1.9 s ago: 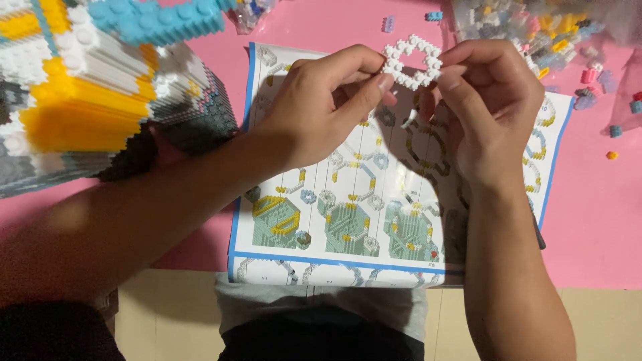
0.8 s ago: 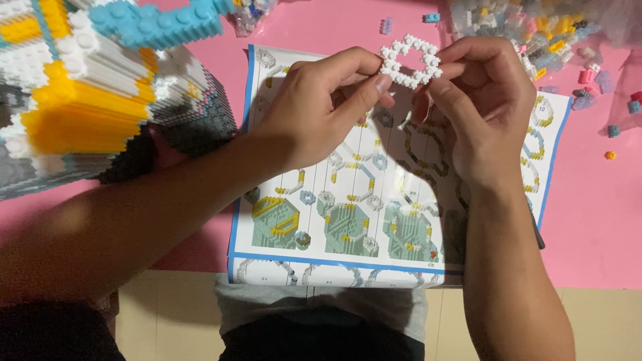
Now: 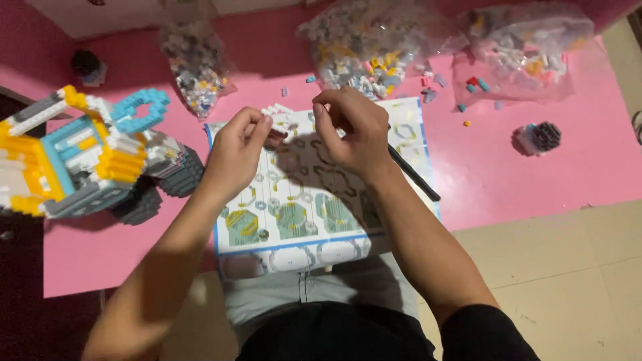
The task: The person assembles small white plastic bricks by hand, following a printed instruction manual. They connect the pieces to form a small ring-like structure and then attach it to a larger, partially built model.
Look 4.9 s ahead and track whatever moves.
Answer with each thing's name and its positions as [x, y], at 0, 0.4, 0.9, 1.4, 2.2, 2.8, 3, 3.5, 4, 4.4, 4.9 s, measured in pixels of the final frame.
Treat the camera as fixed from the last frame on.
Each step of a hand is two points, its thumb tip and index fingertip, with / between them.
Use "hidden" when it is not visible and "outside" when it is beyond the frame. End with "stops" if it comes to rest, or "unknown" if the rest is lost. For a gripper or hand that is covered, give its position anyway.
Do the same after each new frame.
small white brick ring: [278, 120] [274, 174] [257, 193] [222, 176] [221, 180] [218, 179] [223, 177] [209, 180] [197, 174] [197, 175] [204, 170]
hollow white, blue and gray brick cylinder: [538, 138] [516, 112] [493, 84] [256, 120] [269, 113] [281, 115] [288, 119] [275, 110] [270, 121] [271, 131] [269, 123]
left hand: [271, 122]/[270, 137] [262, 168]/[266, 178] [250, 191]/[246, 193] [209, 180]/[213, 162] [215, 186]/[209, 165] [225, 191]/[204, 164] [232, 191]/[211, 163] [217, 191]/[203, 166] [189, 192]/[184, 163] [191, 191]/[184, 162] [205, 188]/[194, 162]
right hand: [320, 105]/[316, 110] [471, 83]/[464, 77] [478, 111]/[486, 78] [268, 118]/[249, 102] [282, 103]/[263, 88] [283, 91]/[283, 86] [284, 91]/[295, 72] [282, 92]/[278, 103] [278, 103]/[269, 100] [277, 107]/[261, 116] [279, 103]/[259, 105]

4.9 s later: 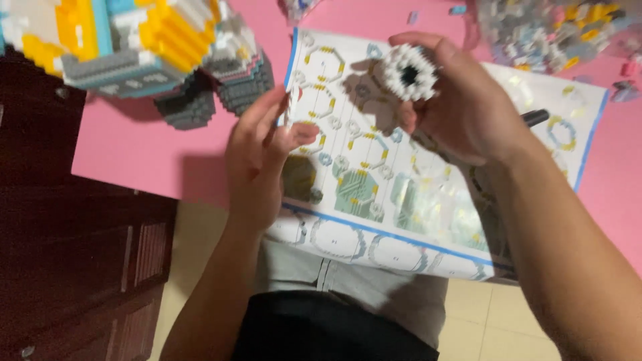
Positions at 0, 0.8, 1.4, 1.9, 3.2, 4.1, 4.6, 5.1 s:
small white brick ring: [292, 106] [303, 109] [299, 110] [300, 111] [295, 113] [310, 127] [337, 148] [391, 115]
hollow white, blue and gray brick cylinder: [409, 73] [410, 72] [410, 76] [412, 75] [420, 102] [398, 107] [395, 109] [395, 112]
left hand: [286, 132]/[282, 90] [300, 136]/[288, 95] [296, 137]/[288, 93] [296, 136]/[291, 94] [287, 137]/[283, 94] [311, 155]/[295, 109] [343, 173]/[316, 131] [395, 147]/[358, 103]
right hand: [436, 49]/[396, 43] [428, 55]/[399, 53] [425, 64]/[392, 59] [425, 59]/[400, 62] [421, 71]/[385, 93] [409, 84]/[379, 89] [407, 88]/[379, 88] [405, 92]/[379, 90]

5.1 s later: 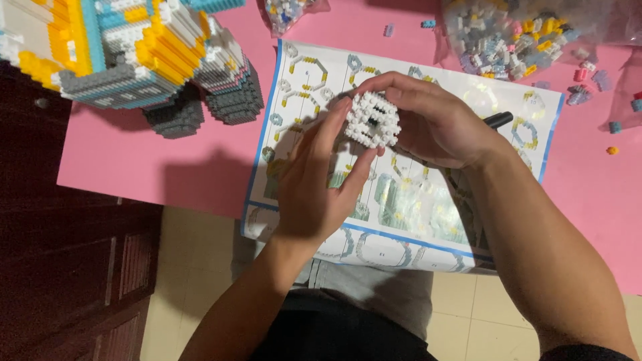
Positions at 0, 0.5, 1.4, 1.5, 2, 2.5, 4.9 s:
small white brick ring: [372, 120] [369, 117] [370, 129] [372, 130] [369, 125] [387, 108] [374, 93]
hollow white, blue and gray brick cylinder: [376, 117] [372, 118] [373, 116] [373, 116] [369, 119] [384, 126] [375, 87]
left hand: [377, 150]/[341, 110] [368, 147]/[344, 97] [371, 151]/[350, 113] [373, 154]/[352, 118] [371, 151]/[344, 113] [339, 141]/[339, 103] unknown
right hand: [384, 99]/[360, 97] [382, 98]/[358, 96] [373, 150]/[344, 95] [376, 154]/[346, 97] [378, 142]/[342, 102] [403, 103]/[360, 150] [374, 111]/[383, 82]

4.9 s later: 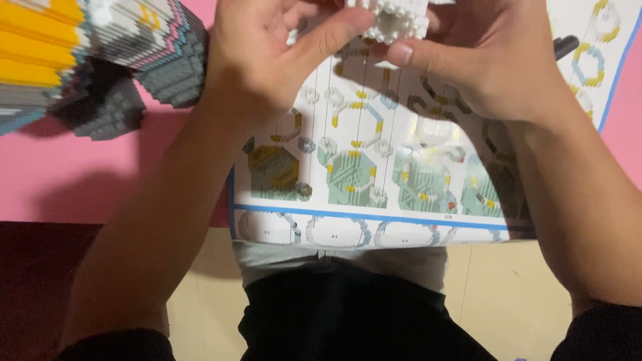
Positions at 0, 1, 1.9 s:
small white brick ring: [389, 20] [404, 10] [388, 17]
hollow white, blue and gray brick cylinder: [391, 9] outside outside
right hand: [390, 49]/outside [412, 32]/outside [395, 48]/outside

